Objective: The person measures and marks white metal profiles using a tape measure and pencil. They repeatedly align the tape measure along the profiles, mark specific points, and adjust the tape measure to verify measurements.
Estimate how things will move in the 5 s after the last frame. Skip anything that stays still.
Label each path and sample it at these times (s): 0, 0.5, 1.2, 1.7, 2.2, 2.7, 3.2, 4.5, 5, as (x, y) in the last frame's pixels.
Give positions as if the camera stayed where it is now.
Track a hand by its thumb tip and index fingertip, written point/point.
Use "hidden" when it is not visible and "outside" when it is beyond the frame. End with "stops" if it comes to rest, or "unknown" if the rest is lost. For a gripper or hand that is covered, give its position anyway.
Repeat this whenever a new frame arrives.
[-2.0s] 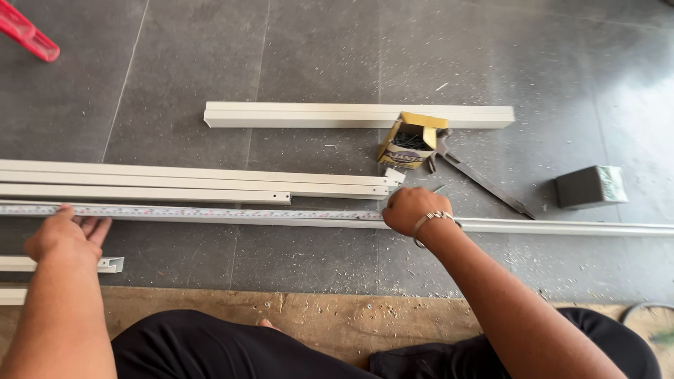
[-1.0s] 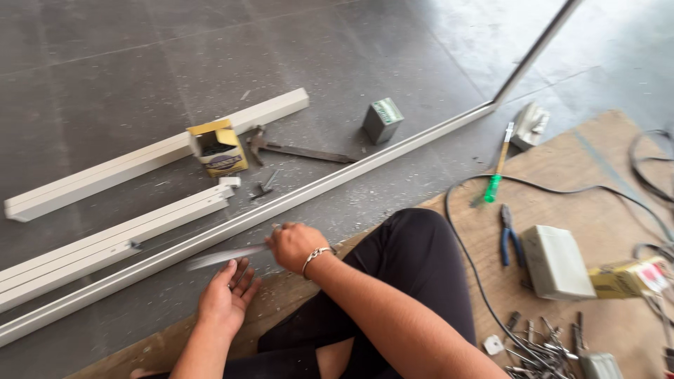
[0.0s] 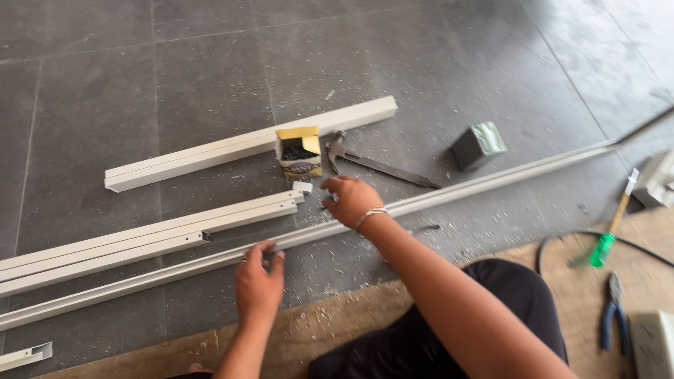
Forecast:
white and red tape measure: (381, 264) (400, 252) stops
long white metal profile: (103, 263) (103, 263) (103, 263) (103, 263) (103, 263) (103, 263) (103, 263) (71, 278) (155, 252)
small white metal bracket: (302, 187) (331, 184) (344, 175) (322, 180) stops
left hand: (282, 254)/(272, 244) (299, 232)/(291, 220) (344, 181)/(334, 174) (338, 186)/(319, 168) (261, 248)/(259, 237) (226, 258)/(229, 252) (211, 259)/(213, 249) (194, 270)/(193, 258) (188, 277)/(192, 259)
right hand: (328, 204)/(326, 189) (339, 187)/(336, 176) (374, 181)/(374, 173) (365, 184)/(372, 181) (367, 190)/(372, 187) (347, 216)/(357, 213) (218, 228)/(221, 220) (279, 224)/(289, 215) (370, 185)/(369, 192)

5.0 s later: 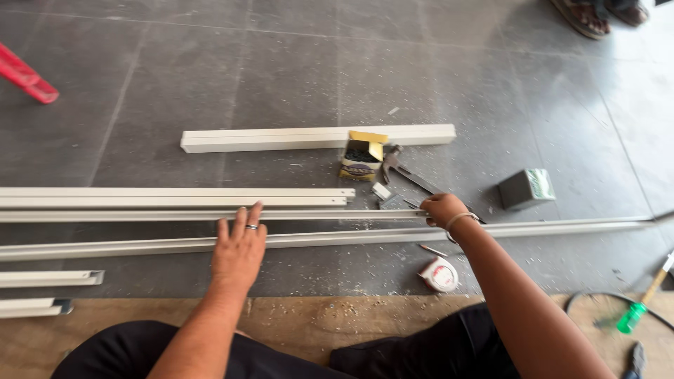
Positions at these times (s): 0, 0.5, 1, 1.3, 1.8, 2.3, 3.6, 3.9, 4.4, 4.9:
long white metal profile: (211, 216) (222, 226) (244, 226) (253, 225) (291, 224) (323, 219) (373, 227) (372, 229) (245, 230) (234, 226)
left hand: (250, 243)/(256, 228) (248, 239)/(252, 220) (247, 250)/(237, 215) (239, 251)/(253, 217) (243, 250)/(268, 213) (301, 242)/(315, 214) (293, 248)/(300, 214) (287, 246)/(305, 213) (295, 236)/(295, 228) (298, 238)/(296, 214)
right hand: (423, 202)/(419, 209) (321, 244)/(323, 217) (355, 244)/(359, 219) (381, 226)/(382, 217) (445, 220)/(440, 216) (445, 222)/(430, 216) (426, 230)/(427, 222) (438, 229)/(433, 220) (445, 245)/(442, 221) (434, 229)/(431, 205)

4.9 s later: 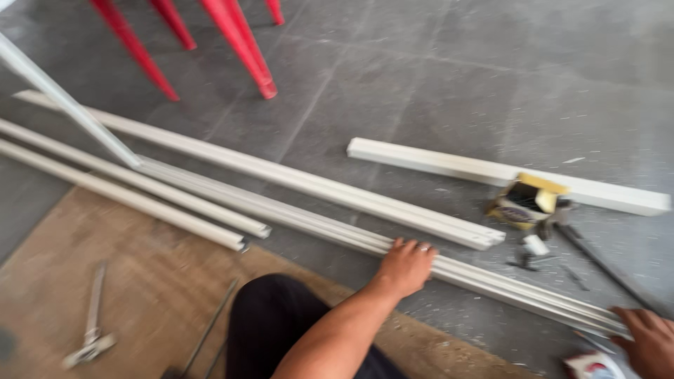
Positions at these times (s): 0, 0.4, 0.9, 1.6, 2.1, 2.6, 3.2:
long white metal profile: (374, 241) (496, 275) (493, 277) (512, 279) (514, 284) (519, 284) (564, 295)
left hand: (427, 273)/(431, 249) (425, 274)/(432, 242) (425, 272)/(428, 242) (418, 269)/(420, 240) (417, 272)/(419, 244) (419, 270)/(424, 242) (436, 271)/(437, 240)
right hand: (598, 327)/(601, 295) (611, 336)/(617, 309) (610, 336)/(615, 306) (608, 331)/(610, 301) stops

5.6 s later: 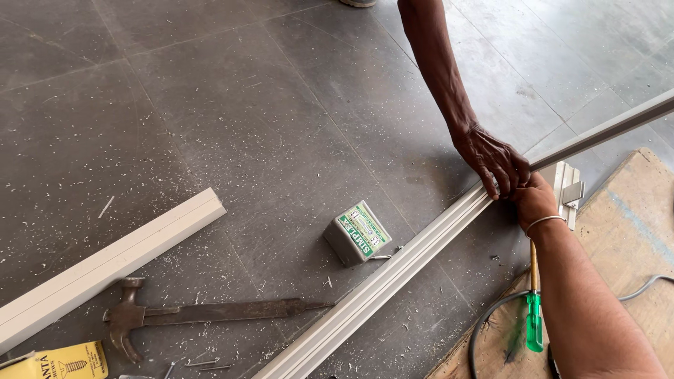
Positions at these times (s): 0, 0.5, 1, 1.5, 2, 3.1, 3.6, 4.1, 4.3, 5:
long white metal profile: (369, 284) (365, 289) (331, 325) outside outside outside outside outside outside outside
right hand: (509, 189)/(511, 169) (509, 187)/(507, 170) (513, 195)/(522, 174) outside outside outside outside outside outside outside

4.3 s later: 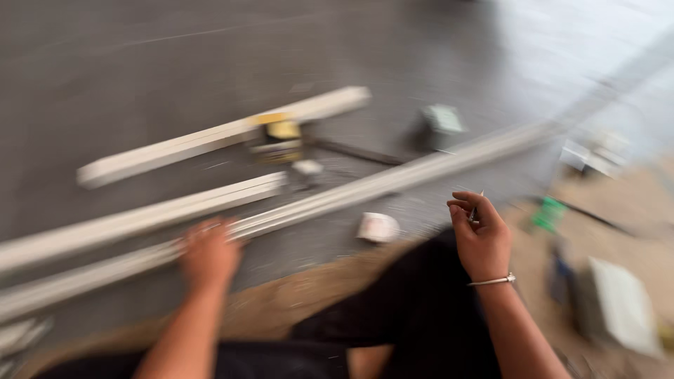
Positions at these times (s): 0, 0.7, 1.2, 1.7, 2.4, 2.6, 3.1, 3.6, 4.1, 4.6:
long white metal profile: (279, 214) (149, 241) (247, 207) (268, 198) (222, 208) stops
short pencil: (476, 206) (346, 196) (276, 190) (264, 196) (248, 204) (246, 205) (246, 206) (246, 207) (245, 207) (244, 201)
left hand: (239, 237)/(226, 218) (221, 216)/(219, 207) (234, 231)/(225, 209) (242, 223)/(232, 203) (224, 227)/(218, 201) stops
right hand: (454, 212)/(456, 201) (274, 213)/(269, 189) (266, 214)/(261, 191) (358, 123)/(350, 125) (229, 204)/(229, 199) (226, 205)/(226, 200) (227, 206)/(227, 202) (227, 207)/(226, 202) (227, 207)/(226, 203) (224, 201)/(224, 197)

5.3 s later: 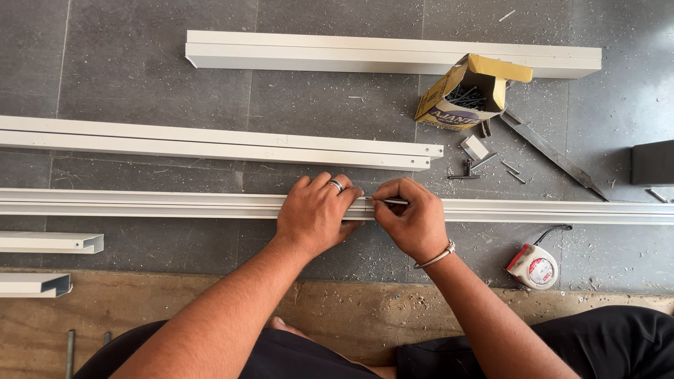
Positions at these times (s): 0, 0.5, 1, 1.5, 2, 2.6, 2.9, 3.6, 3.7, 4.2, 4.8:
white and red tape measure: (533, 266) (533, 266) (533, 266) (533, 266) (533, 266) (533, 266) (533, 266) (533, 266) (533, 266) (512, 285) (459, 303)
long white metal profile: (356, 202) (357, 202) (356, 204) (355, 204) (357, 203) (373, 214) (428, 240) (626, 298) stops
short pencil: (391, 201) (398, 207) (391, 223) (391, 222) (391, 223) (423, 237) (470, 273) (501, 301) stops
left hand: (354, 227)/(354, 192) (354, 229)/(354, 192) (350, 231)/(353, 192) (351, 231)/(353, 192) (350, 230)/(354, 192) (356, 238)/(357, 202) (366, 257)/(362, 215) (399, 280)/(418, 222) (440, 299)/(469, 251) outside/(531, 312) outside/(535, 342)
right hand: (376, 202)/(378, 197) (379, 209)/(382, 202) (376, 224)/(376, 219) (374, 225)/(376, 220) (374, 225)/(376, 222) (412, 245)/(414, 239) (474, 293)/(479, 273) outside outside (591, 352)/(581, 310) (537, 334)/(506, 323)

